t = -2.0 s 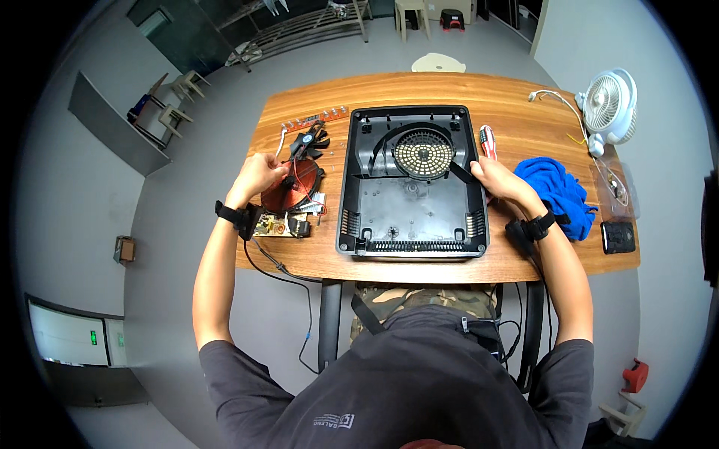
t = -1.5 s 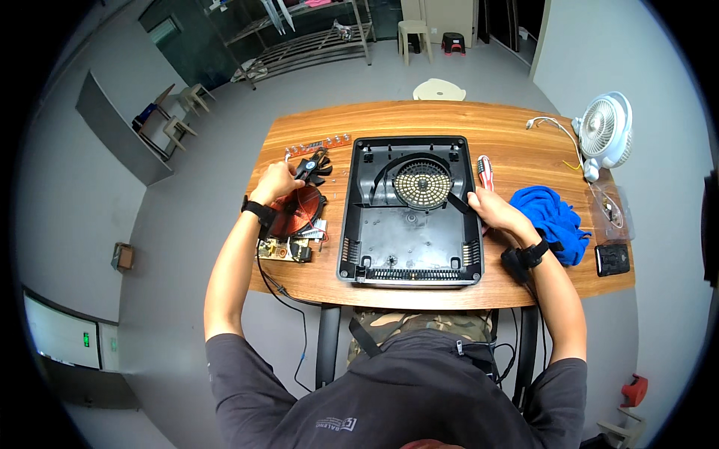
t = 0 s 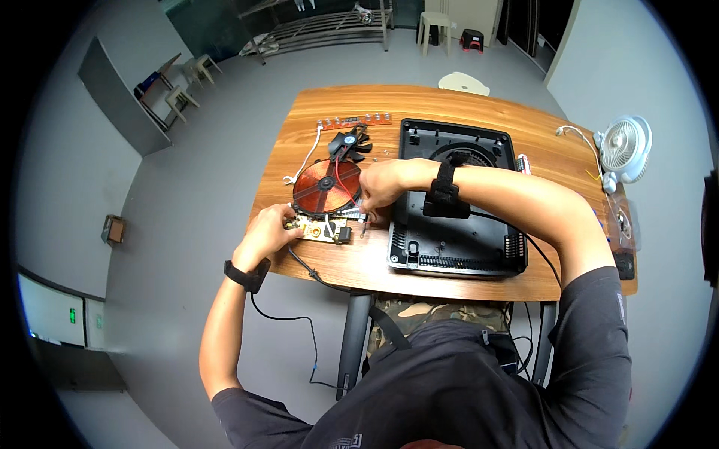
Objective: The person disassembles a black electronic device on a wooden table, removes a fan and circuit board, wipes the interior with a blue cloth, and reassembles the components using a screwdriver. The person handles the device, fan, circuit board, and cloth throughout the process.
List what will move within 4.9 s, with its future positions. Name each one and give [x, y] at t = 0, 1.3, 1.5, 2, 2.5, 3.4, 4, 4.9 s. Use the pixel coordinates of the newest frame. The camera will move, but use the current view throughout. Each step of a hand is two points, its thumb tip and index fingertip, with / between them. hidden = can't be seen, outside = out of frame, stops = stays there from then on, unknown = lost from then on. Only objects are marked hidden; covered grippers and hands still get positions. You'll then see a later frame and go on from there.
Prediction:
round copper induction coil: [327, 186] [327, 186] [327, 186] [330, 185] [330, 186] [354, 176] [409, 162] [485, 150]
yellow main circuit board: [318, 230] [324, 232] [324, 232] [325, 232] [325, 232] [336, 226] [383, 215] [457, 220]
left hand: [301, 233]/[291, 218] [302, 242]/[301, 220] [302, 243]/[300, 220] [303, 246]/[302, 218] [300, 249]/[302, 216] [308, 243]/[315, 211] [346, 233]/[362, 195] [418, 235]/[420, 199]
right hand: [364, 209]/[378, 201] [363, 195]/[357, 193] [371, 186]/[367, 182] [363, 171]/[366, 174] [353, 173]/[362, 173] [376, 152]/[384, 152] [434, 136]/[449, 133] [507, 138]/[517, 142]

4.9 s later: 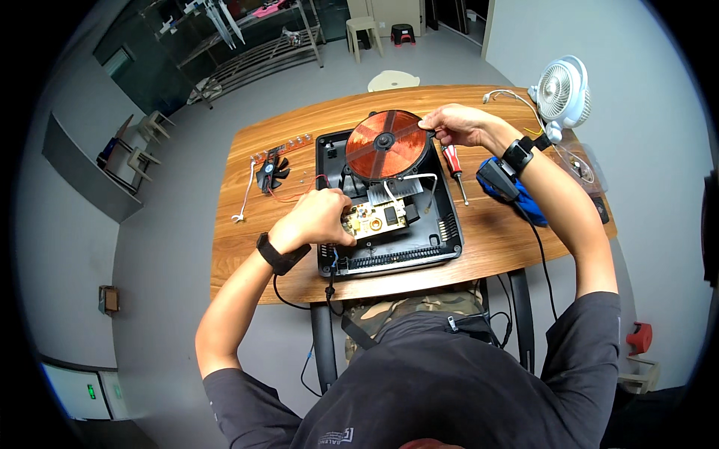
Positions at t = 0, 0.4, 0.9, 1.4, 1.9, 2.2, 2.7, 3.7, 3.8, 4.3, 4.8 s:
round copper induction coil: [385, 144] [392, 153] [391, 160] [391, 166] [389, 173] stops
yellow main circuit board: [374, 218] [385, 220] [383, 220] [387, 222] [386, 224] [388, 226] [384, 226] stops
stars-and-stripes screwdriver: [454, 164] [454, 164] [454, 164] [454, 164] [454, 164] [453, 162] [455, 162] [305, 143] [301, 147] [278, 177] [294, 172]
left hand: [349, 241]/[346, 207] [360, 244]/[355, 210] [359, 242]/[357, 207] [364, 242]/[360, 210] [365, 242]/[364, 207] [366, 242]/[361, 215] [343, 241]/[349, 212] [276, 217]/[276, 208] [272, 221]/[271, 212] [279, 230]/[277, 223] [283, 226]/[283, 223]
right hand: [417, 123]/[428, 124] [421, 135]/[429, 135] [416, 142]/[422, 143] [415, 147]/[418, 153] [441, 139]/[450, 143] [445, 149]/[461, 144] [446, 152]/[459, 148] [312, 135]/[325, 111] [308, 139]/[320, 115] [287, 167]/[294, 141] [300, 168]/[305, 137]

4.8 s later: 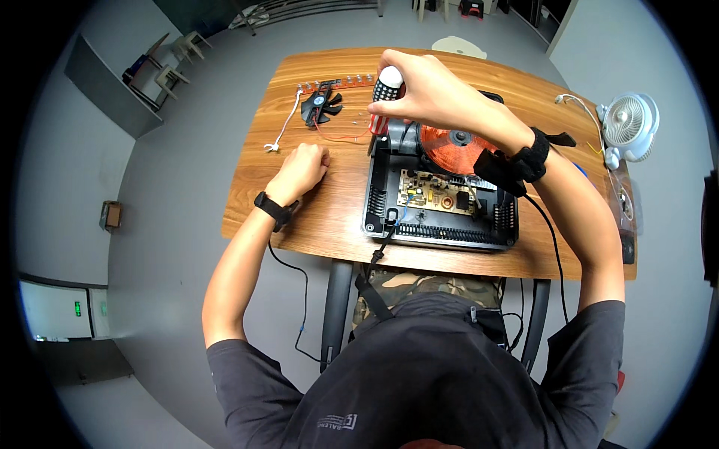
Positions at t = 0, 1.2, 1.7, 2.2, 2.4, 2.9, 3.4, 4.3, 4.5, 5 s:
stars-and-stripes screwdriver: [382, 109] [407, 109] [419, 107] [421, 107] [423, 108] [431, 111] [448, 113] [456, 117] [449, 115] [443, 113]
small metal screw: hidden [357, 157] [365, 160] [367, 160] [369, 160] [373, 161] [382, 163] [412, 165] [409, 162] [408, 160]
left hand: [321, 166]/[322, 164] [350, 162]/[354, 153] [359, 159]/[367, 135] [366, 162]/[375, 133] [368, 163]/[376, 133] [374, 165]/[380, 138] [381, 168]/[391, 144] [391, 209]/[402, 167] stops
right hand: [372, 107]/[385, 75] [390, 106]/[403, 80] [397, 103]/[412, 78] [396, 107]/[410, 77] [397, 108]/[410, 76] [402, 111]/[415, 81] [418, 108]/[432, 81] [448, 113]/[460, 94] stops

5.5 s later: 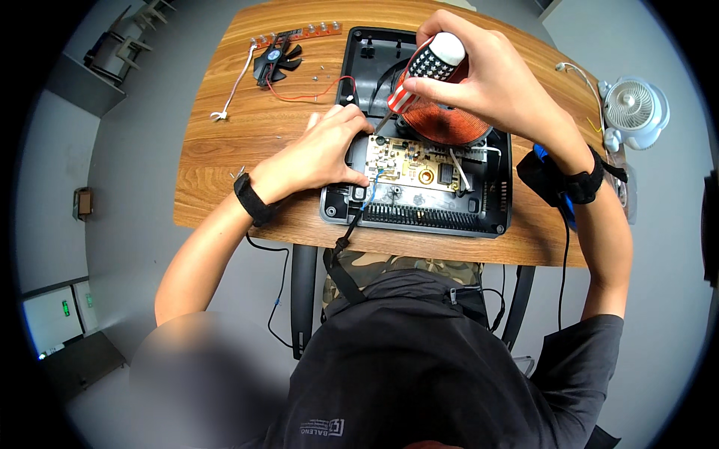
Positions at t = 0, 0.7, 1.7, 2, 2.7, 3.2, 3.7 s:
stars-and-stripes screwdriver: [417, 83] [420, 84] [417, 84] [409, 85] [402, 87] [383, 95] [375, 97]
right hand: [412, 85]/[425, 48] [417, 89]/[429, 50] [412, 91]/[425, 50] [405, 94]/[414, 54] [395, 99]/[397, 54] [377, 85]/[393, 60] [358, 72]/[378, 56]

